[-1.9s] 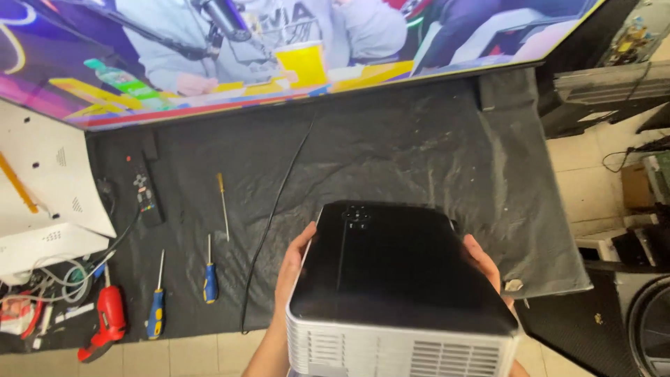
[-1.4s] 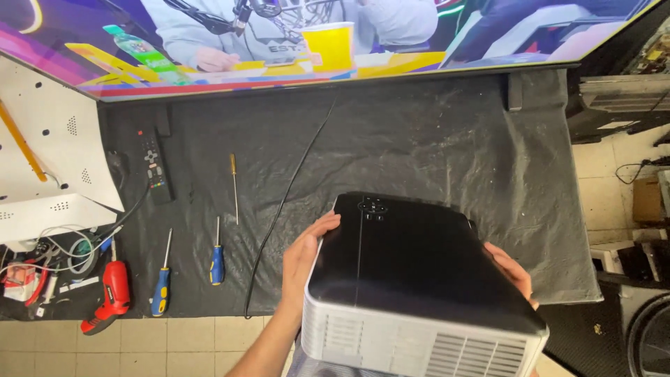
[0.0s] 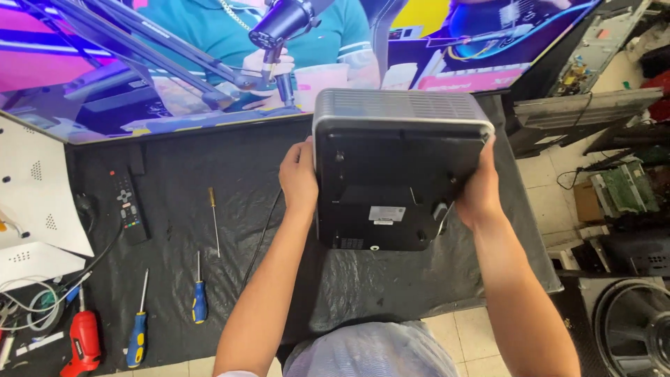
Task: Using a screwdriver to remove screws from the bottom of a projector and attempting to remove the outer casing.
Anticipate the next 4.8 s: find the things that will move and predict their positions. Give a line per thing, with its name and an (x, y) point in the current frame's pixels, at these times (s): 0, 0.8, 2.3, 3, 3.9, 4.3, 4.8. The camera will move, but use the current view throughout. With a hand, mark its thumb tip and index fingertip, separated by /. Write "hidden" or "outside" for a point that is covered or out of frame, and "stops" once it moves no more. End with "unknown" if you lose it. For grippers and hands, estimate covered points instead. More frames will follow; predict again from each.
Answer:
black and silver projector: (396, 173) (393, 174) (397, 296) (366, 236) (356, 239) (349, 241) (348, 240)
left hand: (307, 143)/(317, 149) (306, 147)/(316, 154) (318, 251)/(319, 232) (315, 234)/(297, 205) (302, 201)/(297, 183) (302, 200)/(299, 180) (297, 202)/(293, 187)
right hand: (492, 134)/(452, 133) (488, 148)/(456, 143) (472, 270)/(467, 242) (423, 234)/(419, 204) (300, 171)/(307, 161) (296, 167)/(308, 162) (299, 171)/(313, 163)

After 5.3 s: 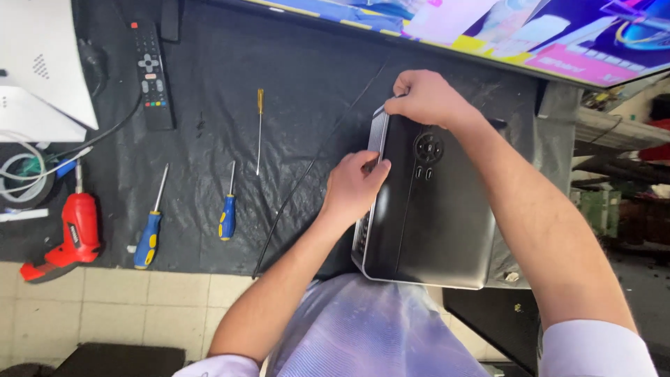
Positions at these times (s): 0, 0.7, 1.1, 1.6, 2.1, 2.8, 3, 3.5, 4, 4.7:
black and silver projector: (429, 201) (435, 207) (439, 208) (442, 205) (442, 207) (398, 186) (396, 185) (399, 185) (398, 186) (406, 188)
left hand: (388, 163)/(379, 160) (379, 234)/(367, 239) (371, 233)/(358, 265) (390, 227)/(375, 245) (382, 219)/(373, 239) (376, 162)/(368, 126) (374, 160)/(368, 126) (376, 160)/(369, 125) (375, 160)/(369, 126) (370, 157)/(367, 139)
right hand: (389, 106)/(403, 102) (385, 108)/(396, 102) (384, 107)/(393, 102) (381, 107)/(390, 102) (389, 112)/(401, 109) (387, 112)/(401, 108) (390, 114)/(401, 108) (394, 113)/(404, 108) (404, 88)/(401, 106) (418, 89)/(407, 105)

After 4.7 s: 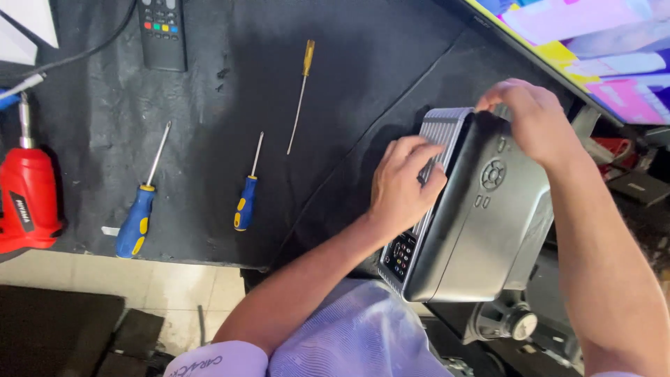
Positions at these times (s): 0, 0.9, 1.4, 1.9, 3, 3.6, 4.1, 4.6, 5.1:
black and silver projector: (468, 209) (499, 226) (481, 214) (482, 219) (508, 237) (500, 230) (504, 230) (492, 224) (486, 225)
left hand: (441, 169)/(442, 146) (460, 163)/(443, 183) (434, 146)/(426, 169) (434, 149)/(423, 173) (485, 236)/(436, 220) (445, 267)/(419, 281) (468, 269)/(440, 291) (456, 265)/(439, 297) (447, 270)/(413, 227)
right hand: (509, 100)/(483, 111) (594, 181)/(592, 170) (563, 217)/(541, 202) (549, 239)/(538, 218) (512, 321)/(508, 310) (505, 321)/(506, 319) (500, 314)/(512, 299) (476, 302)/(501, 272) (473, 301)/(499, 256)

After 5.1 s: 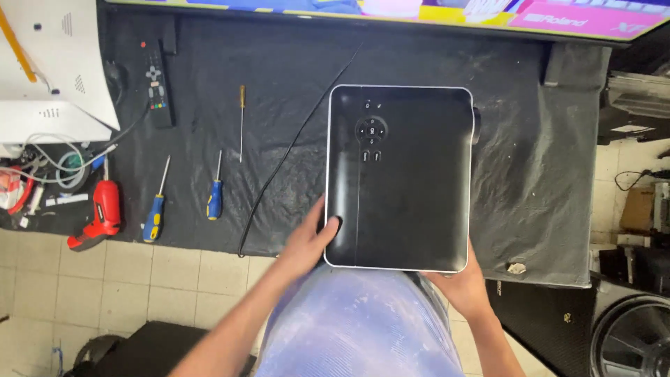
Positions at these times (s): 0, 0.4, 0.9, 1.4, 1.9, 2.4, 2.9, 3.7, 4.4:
black and silver projector: (399, 179) (408, 170) (432, 134) (433, 87) (436, 69) (377, 52) (386, 43) (432, 102) (429, 107)
left hand: (336, 217)/(325, 192) (336, 207)/(325, 173) (360, 92)/(338, 132) (326, 12)/(349, 20) (298, 61)/(324, 17) (321, 77)/(330, 17) (304, 93)/(319, 24) (295, 89)/(322, 65) (299, 46)/(327, 61)
right hand: (419, 266)/(455, 218) (447, 261)/(475, 237) (522, 160)/(529, 168) (574, 101)/(534, 75) (442, 176)/(452, 180) (321, 192)/(327, 188) (219, 150)/(217, 133) (586, 138)/(559, 87) (508, 120)/(494, 109)

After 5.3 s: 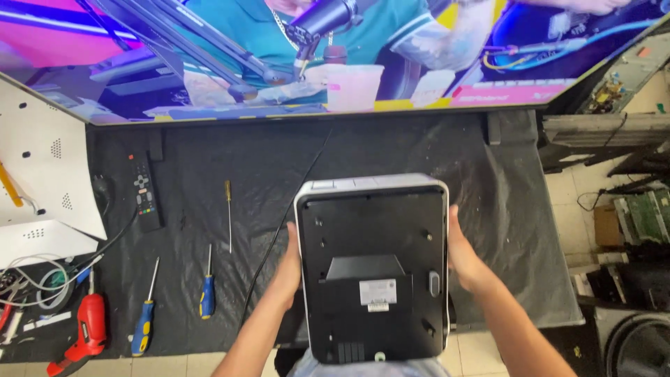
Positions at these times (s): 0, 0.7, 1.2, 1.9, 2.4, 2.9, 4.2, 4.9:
black and silver projector: (375, 270) (371, 256) (369, 254) (371, 272) stops
small blue and yellow screwdriver: (207, 289) (207, 289) (207, 289) (214, 276) (212, 286) (171, 324) (363, 182) (362, 183)
left hand: (294, 220)/(322, 238) (299, 232)/(318, 264) (297, 239)/(304, 280) (226, 268)/(215, 274) (217, 295)/(202, 296) (168, 327)/(150, 326) (371, 190)/(362, 175) (363, 197)/(351, 187)
right hand: (456, 206)/(421, 220) (442, 224)/(410, 253) (433, 215)/(418, 255) (409, 181)/(414, 183) (329, 181)/(332, 179) (197, 216)/(192, 215) (427, 174)/(422, 167) (357, 187)/(359, 176)

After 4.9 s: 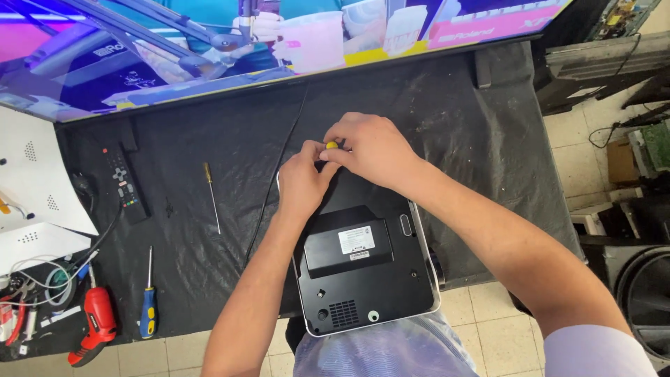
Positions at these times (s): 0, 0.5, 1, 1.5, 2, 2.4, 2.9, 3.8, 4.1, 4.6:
small blue and yellow screwdriver: (332, 148) (327, 148) (214, 174) (180, 275) (184, 271) stops
large blue and yellow screwdriver: (149, 302) (149, 302) (149, 302) (149, 302) (74, 304) (285, 147) (323, 135) (330, 146) (328, 148) (327, 156)
left hand: (338, 161)/(324, 153) (332, 157)/(319, 130) (241, 168)/(222, 166) (182, 281)/(175, 279) (89, 305)/(50, 310) (304, 146)/(277, 131) (342, 139)/(323, 124) (338, 162)/(330, 143) (338, 161)/(326, 156) (337, 165)/(325, 156)
right hand: (324, 152)/(326, 140) (331, 156)/(320, 131) (352, 140)/(349, 124) (379, 178)/(381, 175) (409, 158)/(405, 155) (419, 142)/(411, 140) (403, 141)/(394, 133) (319, 149)/(316, 138) (319, 153)/(307, 143) (318, 152)/(339, 145)

